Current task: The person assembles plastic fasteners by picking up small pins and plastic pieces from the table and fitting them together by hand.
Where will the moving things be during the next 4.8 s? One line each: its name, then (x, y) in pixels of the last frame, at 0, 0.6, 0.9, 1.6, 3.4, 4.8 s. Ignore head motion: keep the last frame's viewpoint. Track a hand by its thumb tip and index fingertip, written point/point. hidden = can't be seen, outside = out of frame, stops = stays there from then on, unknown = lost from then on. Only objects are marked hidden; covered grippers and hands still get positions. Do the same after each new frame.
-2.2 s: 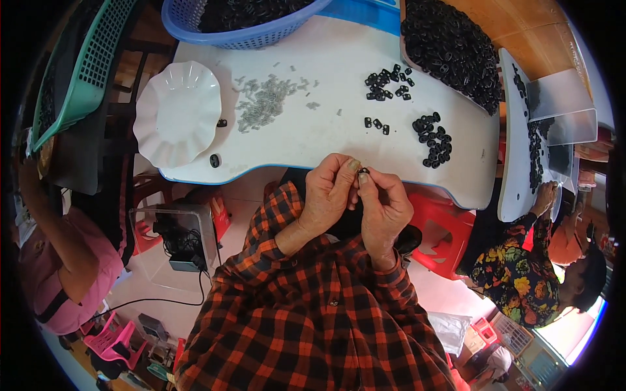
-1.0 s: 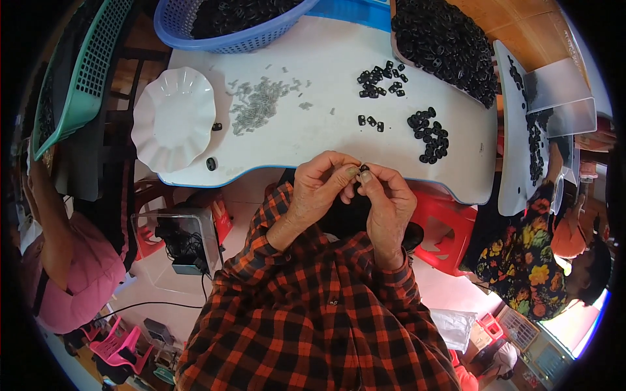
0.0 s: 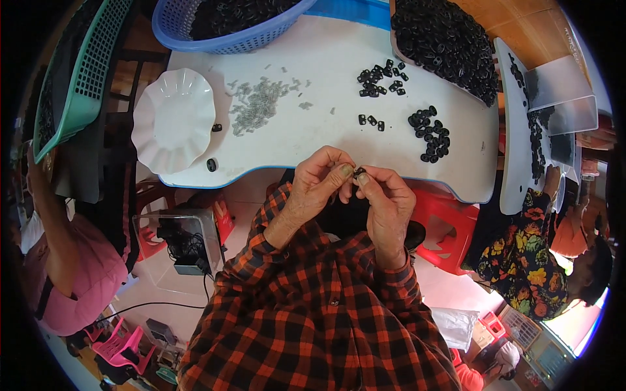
left hand: (347, 167)/(351, 166) (348, 168)/(348, 171) (347, 168)/(346, 174) (349, 167)/(346, 172) (281, 107)/(282, 98) (283, 86)/(284, 83)

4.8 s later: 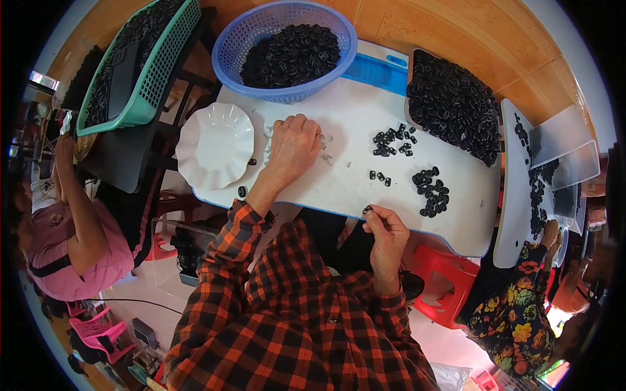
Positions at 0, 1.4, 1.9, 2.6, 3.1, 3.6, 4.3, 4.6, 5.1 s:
left hand: (313, 137)/(315, 134) (358, 196)/(362, 200) (357, 200)/(361, 203) (360, 204)/(360, 208) (362, 208)/(361, 210) (363, 211)/(361, 216) (360, 206)/(362, 209) (361, 204)/(361, 208) (369, 208)/(365, 211)

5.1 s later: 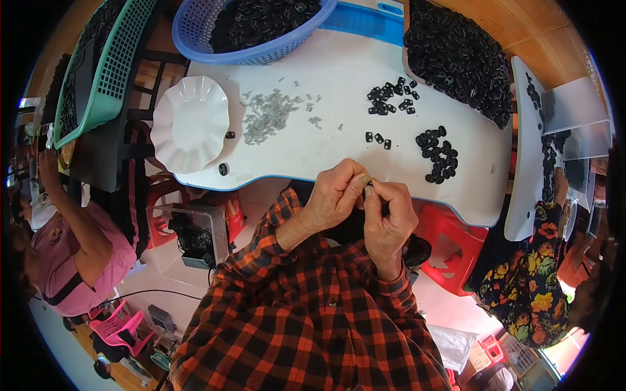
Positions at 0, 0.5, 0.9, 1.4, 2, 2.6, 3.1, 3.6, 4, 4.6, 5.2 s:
small black plastic fastener insert: (369, 184) (371, 180) (370, 180) (368, 178) (371, 183) (377, 193) (382, 193) (386, 193) (385, 192) (389, 190) (407, 195)
left hand: (366, 176)/(362, 179) (361, 173)/(364, 173) (363, 173)/(361, 175) (365, 171)/(361, 173) (362, 175)/(363, 178) (374, 185)/(371, 187) (381, 187)/(376, 188) (375, 183)/(381, 183) (378, 187)/(378, 186) (377, 185)/(381, 183) (391, 183)/(390, 178)
right hand: (374, 187)/(378, 180) (376, 185)/(375, 175) (373, 187)/(373, 177) (372, 183)/(374, 176) (377, 190)/(377, 179) (380, 197)/(384, 188) (381, 199)/(385, 192) (390, 197)/(392, 188) (389, 196)/(391, 187) (390, 195)/(392, 186) (409, 200)/(411, 191)

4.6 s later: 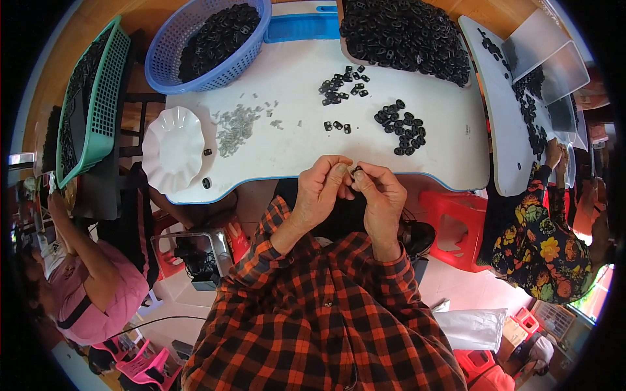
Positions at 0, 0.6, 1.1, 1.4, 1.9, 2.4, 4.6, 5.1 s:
small black plastic fastener insert: (358, 170) (379, 173) (394, 174) (393, 174) (391, 173) (388, 173) hidden (381, 171)
black oval plastic fastener shell: hidden hidden hidden hidden hidden (372, 136) hidden (370, 166)
left hand: (344, 167)/(350, 166) (359, 163)/(358, 160) (383, 132)/(385, 122) (383, 133)/(384, 123) (369, 140)/(379, 133) (367, 139)/(372, 131) (373, 171)/(374, 168) (372, 174)/(373, 157)
right hand: (360, 174)/(360, 166) (381, 176)/(383, 168) (397, 178)/(398, 171) (398, 178)/(398, 170) (395, 177)/(397, 169) (392, 177)/(394, 169) unknown

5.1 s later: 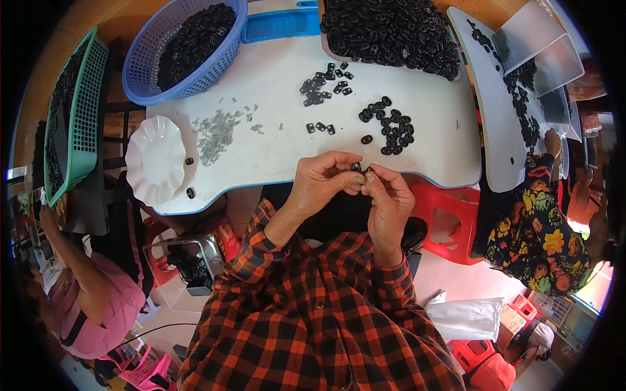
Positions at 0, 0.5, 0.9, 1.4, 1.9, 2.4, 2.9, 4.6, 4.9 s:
small black plastic fastener insert: (368, 171) (365, 172) (363, 173) (364, 173) (363, 174) (363, 174) (361, 174) (353, 178) (352, 177)
black oval plastic fastener shell: (356, 167) (351, 164) (351, 164) (351, 167) (351, 166) (351, 167) (350, 167) (347, 176) (347, 176)
left hand: (358, 175)/(359, 158) (352, 173)/(355, 154) (351, 174)/(354, 154) (351, 176)/(357, 157) (349, 175)/(356, 156) (349, 176)/(356, 157) (348, 177)/(354, 158) (347, 185)/(351, 172) (346, 185)/(349, 172)

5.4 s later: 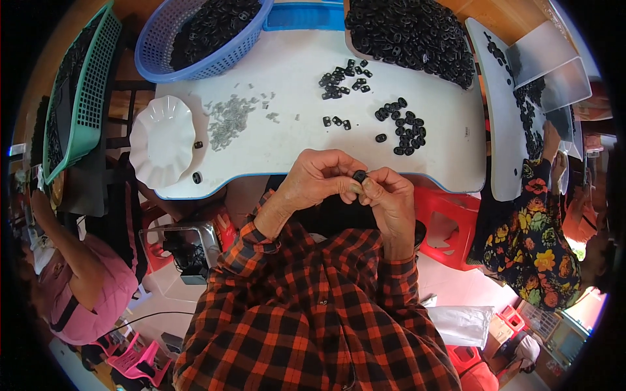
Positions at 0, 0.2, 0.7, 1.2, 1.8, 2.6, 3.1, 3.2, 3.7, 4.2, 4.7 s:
black oval plastic fastener shell: (359, 176) (358, 177) (350, 187) (348, 194) (345, 193) (332, 197) (330, 215) (332, 215) (330, 211) (322, 225) (317, 222)
left hand: (354, 184)/(361, 171) (353, 185)/(360, 171) (346, 194)/(354, 182) (346, 203)/(348, 192) (342, 208)/(351, 182) (332, 211)/(335, 188) (332, 228)/(338, 210) (335, 227)/(339, 211) (333, 227)/(339, 199) (323, 242)/(329, 211) (316, 235)/(327, 214)
right hand: (368, 181)/(364, 179) (364, 182)/(364, 182) (357, 193)/(356, 190) (351, 197)/(355, 198) (359, 192)/(357, 194) (346, 193)/(346, 197) (339, 214)/(344, 220) (339, 212)/(344, 220) (347, 210)/(339, 215) (334, 227)/(338, 230) (329, 229)/(335, 234)

